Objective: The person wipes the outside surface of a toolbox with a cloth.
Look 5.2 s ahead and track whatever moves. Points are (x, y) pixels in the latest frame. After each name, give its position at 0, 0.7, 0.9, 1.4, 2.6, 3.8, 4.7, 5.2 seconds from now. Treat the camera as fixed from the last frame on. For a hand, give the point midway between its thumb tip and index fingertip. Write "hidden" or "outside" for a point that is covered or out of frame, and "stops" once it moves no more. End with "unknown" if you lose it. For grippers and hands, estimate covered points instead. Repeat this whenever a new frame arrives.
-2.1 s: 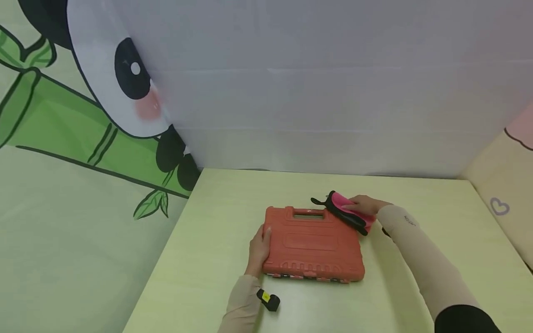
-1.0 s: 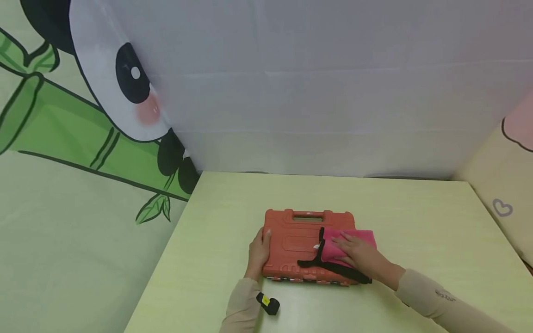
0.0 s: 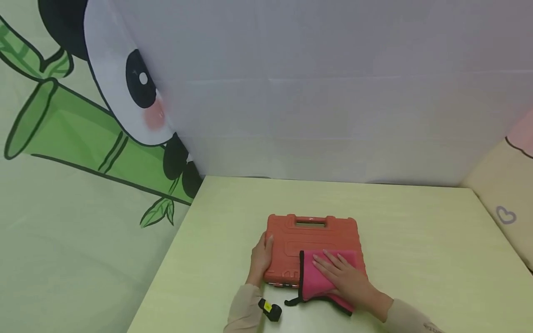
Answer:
pink cloth with black trim: (330, 277) (300, 271) (304, 270) (338, 271) (348, 278) (302, 280) (321, 249) (321, 250)
left hand: (263, 232) (271, 230) (273, 229) (273, 229) (270, 232) (266, 235) (269, 232) (270, 232)
right hand: (308, 277) (283, 269) (286, 267) (323, 270) (327, 276) (282, 275) (301, 245) (298, 256)

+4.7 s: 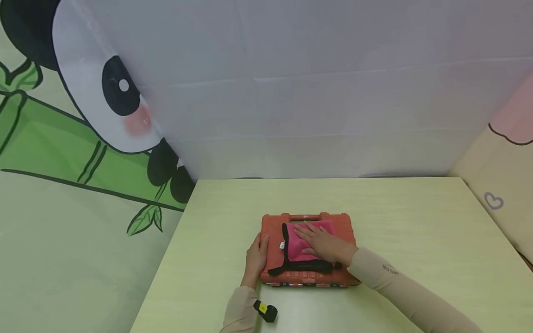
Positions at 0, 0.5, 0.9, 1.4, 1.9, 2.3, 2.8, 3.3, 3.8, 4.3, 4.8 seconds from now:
pink cloth with black trim: (310, 245) (310, 246) (310, 248) (310, 249) (310, 249) (310, 249) (311, 246) (303, 247) (273, 254) (266, 260) (258, 267)
left hand: (258, 232) (259, 232) (259, 233) (257, 234) (256, 234) (293, 218) (320, 233) (312, 233) (281, 238) (258, 247) (251, 252)
right hand: (289, 242) (286, 254) (315, 230) (337, 231) (333, 233) (337, 231) (338, 231) (339, 231) (338, 234) (335, 239) (327, 251)

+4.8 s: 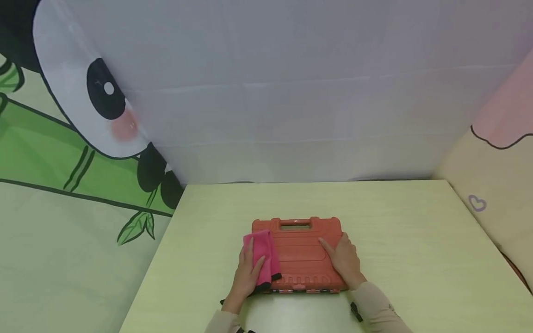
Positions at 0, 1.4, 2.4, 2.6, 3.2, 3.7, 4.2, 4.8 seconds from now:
pink cloth with black trim: (261, 260) (268, 224) (270, 248) (269, 247) (269, 243) (267, 223) (266, 225) (267, 257)
left hand: (252, 245) (261, 212) (260, 233) (260, 235) (260, 229) (259, 211) (257, 212) (257, 240)
right hand: (325, 236) (325, 226) (326, 223) (326, 223) (327, 229) (325, 231) (325, 233) (327, 225)

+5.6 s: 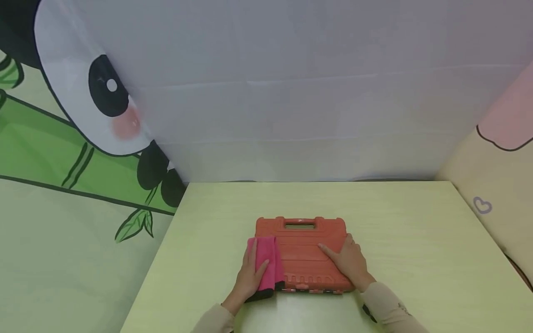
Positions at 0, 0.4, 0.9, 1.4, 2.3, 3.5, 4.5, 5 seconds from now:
pink cloth with black trim: (264, 266) (264, 238) (265, 226) (262, 240) (253, 279) (264, 225) (261, 278) (259, 266)
left hand: (256, 248) (254, 224) (255, 213) (252, 226) (242, 260) (255, 212) (248, 257) (247, 246)

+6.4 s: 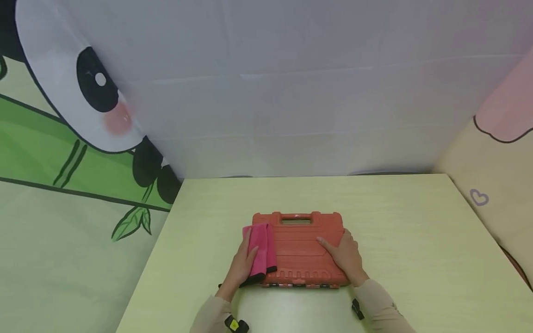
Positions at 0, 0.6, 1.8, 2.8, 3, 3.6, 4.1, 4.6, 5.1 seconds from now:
pink cloth with black trim: (259, 252) (258, 276) (265, 229) (263, 272) (264, 268) (263, 234) (258, 231) (247, 262) (243, 291)
left hand: (248, 236) (246, 256) (252, 215) (249, 253) (250, 249) (251, 219) (247, 216) (237, 244) (231, 269)
right hand: (324, 233) (324, 233) (326, 224) (325, 228) (324, 228) (324, 228) (322, 238) (317, 251) (317, 252)

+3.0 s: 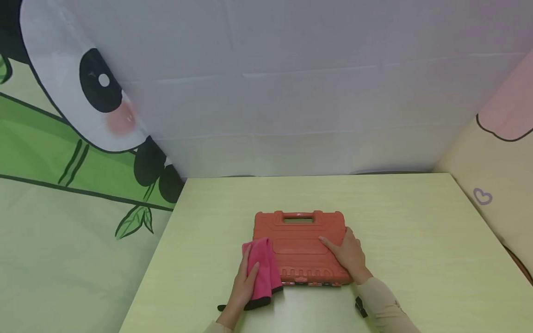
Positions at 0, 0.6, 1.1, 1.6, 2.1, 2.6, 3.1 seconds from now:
pink cloth with black trim: (261, 271) (262, 236) (258, 233) (245, 264) (240, 293) (242, 289) hidden
left hand: (248, 251) (251, 221) (247, 218) (236, 245) (229, 271) (232, 265) unknown
right hand: (325, 232) (325, 232) (322, 242) (316, 255) stops

